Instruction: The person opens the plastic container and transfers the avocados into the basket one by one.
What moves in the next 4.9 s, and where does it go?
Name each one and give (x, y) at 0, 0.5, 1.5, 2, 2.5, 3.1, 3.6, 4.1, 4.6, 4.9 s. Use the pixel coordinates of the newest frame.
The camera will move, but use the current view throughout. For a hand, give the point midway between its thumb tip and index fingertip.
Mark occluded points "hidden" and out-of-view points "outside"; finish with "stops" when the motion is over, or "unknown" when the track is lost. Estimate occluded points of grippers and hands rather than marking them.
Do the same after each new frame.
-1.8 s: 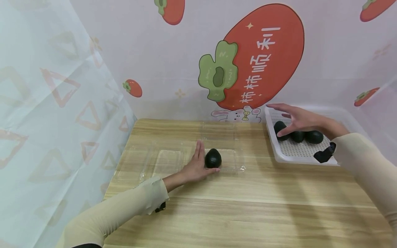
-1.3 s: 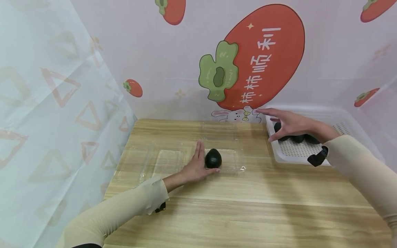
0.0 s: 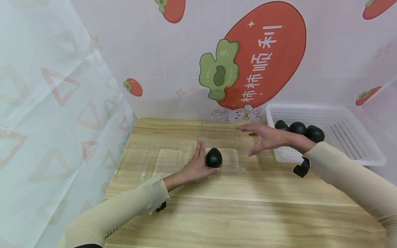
right hand: (242, 142) (235, 146) (223, 153) (219, 154) (214, 156) (211, 156) stops

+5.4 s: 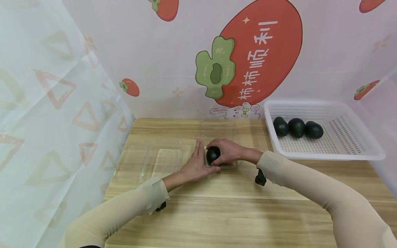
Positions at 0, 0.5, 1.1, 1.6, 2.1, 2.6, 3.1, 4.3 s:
dark green avocado: (213, 155) (213, 155) (215, 155) (216, 154) (217, 151) (220, 146) (225, 143) (236, 136)
right hand: (209, 157) (210, 157) (210, 157) (211, 156) (213, 152) (216, 148) (220, 144) (231, 138)

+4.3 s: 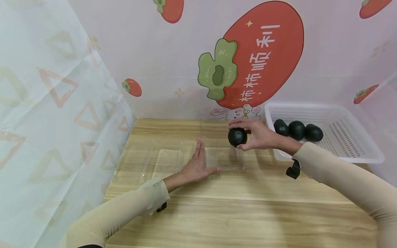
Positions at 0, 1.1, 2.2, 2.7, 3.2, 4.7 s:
dark green avocado: (238, 137) (251, 127) (266, 119) (273, 116) (281, 113) (312, 109)
right hand: (233, 139) (247, 130) (261, 121) (269, 117) (277, 114) (308, 109)

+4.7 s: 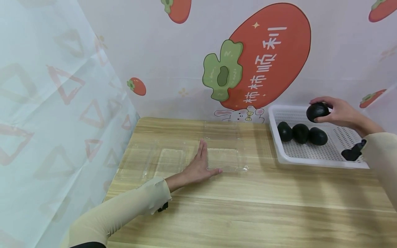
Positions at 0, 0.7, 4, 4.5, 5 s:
dark green avocado: (318, 112) (333, 118) hidden (334, 137) (334, 137)
right hand: (313, 112) (330, 117) unknown

